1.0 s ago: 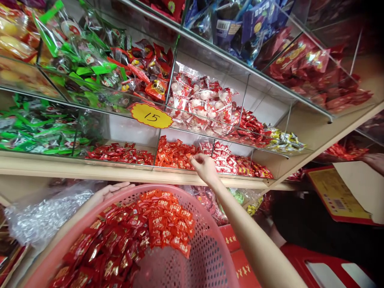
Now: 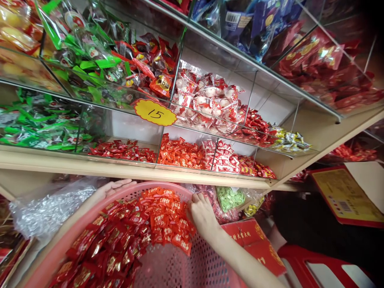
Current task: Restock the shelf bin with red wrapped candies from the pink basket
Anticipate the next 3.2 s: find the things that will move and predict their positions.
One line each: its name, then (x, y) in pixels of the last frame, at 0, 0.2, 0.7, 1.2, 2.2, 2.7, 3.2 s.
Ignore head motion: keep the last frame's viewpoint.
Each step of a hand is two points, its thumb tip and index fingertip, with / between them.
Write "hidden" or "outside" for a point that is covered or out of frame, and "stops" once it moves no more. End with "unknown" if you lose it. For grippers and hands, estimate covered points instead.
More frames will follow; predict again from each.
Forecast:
small red wrapped candy: hidden hidden hidden hidden hidden (192, 200) (187, 211)
right hand: (191, 208)/(189, 210) (192, 208)/(189, 209) (191, 206)/(187, 208) (188, 203)/(184, 204) (185, 160)/(188, 160) (193, 205)/(188, 202) (192, 224)/(185, 225)

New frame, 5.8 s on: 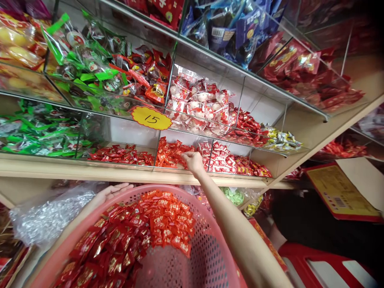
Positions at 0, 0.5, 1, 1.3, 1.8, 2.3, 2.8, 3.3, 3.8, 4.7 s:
small red wrapped candy: (182, 156) (187, 198) (188, 206) hidden hidden hidden hidden hidden hidden hidden
small red wrapped candy: hidden hidden hidden hidden hidden hidden (185, 182) (193, 220) (189, 218) hidden
right hand: (181, 154)/(178, 159) (192, 201)/(189, 204) (189, 205)/(187, 210) (188, 191)/(186, 192) (167, 168)/(175, 163) (169, 168)/(176, 160) (187, 186)/(187, 187) (192, 223)/(191, 220) (189, 221)/(187, 214) (185, 220)/(183, 215)

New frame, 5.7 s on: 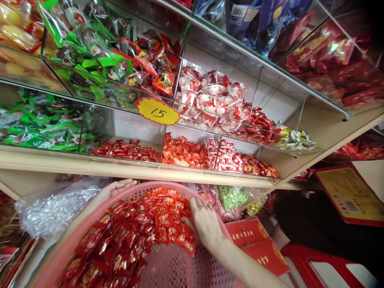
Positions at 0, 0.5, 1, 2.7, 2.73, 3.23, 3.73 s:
small red wrapped candy: hidden hidden hidden hidden hidden (198, 157) (193, 210)
right hand: (187, 217)/(187, 205) (188, 217)/(188, 204) (190, 214)/(189, 214) unknown

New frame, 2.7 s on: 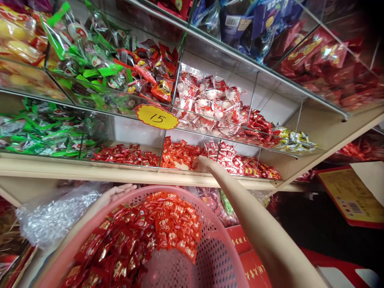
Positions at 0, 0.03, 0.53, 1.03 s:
small red wrapped candy: hidden hidden (197, 160) (193, 214)

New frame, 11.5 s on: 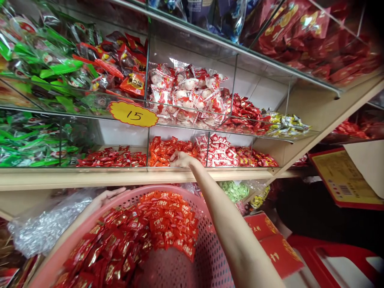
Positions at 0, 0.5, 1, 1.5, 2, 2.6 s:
pink plastic basket: hidden hidden (141, 256) (137, 263) (140, 259) (142, 249)
small red wrapped candy: hidden hidden (164, 244) (159, 257) (157, 256) hidden
right hand: (164, 169)/(169, 162) (163, 161)/(174, 155) (161, 259)/(155, 244) (166, 265)/(163, 263) (167, 275)/(159, 277) (156, 266)/(155, 265)

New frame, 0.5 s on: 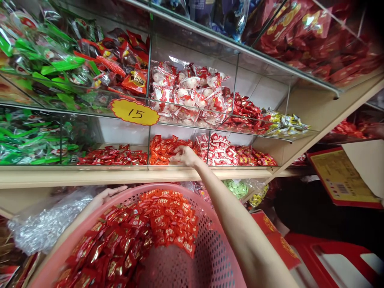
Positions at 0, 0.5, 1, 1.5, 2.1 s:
pink plastic basket: hidden (142, 253) (137, 260) (141, 256) (142, 246)
small red wrapped candy: hidden (164, 241) (159, 254) (157, 253) hidden
right hand: (164, 159)/(174, 153) (161, 255)/(155, 241) (166, 262)/(164, 260) (168, 272)/(159, 273) (157, 262)/(156, 261)

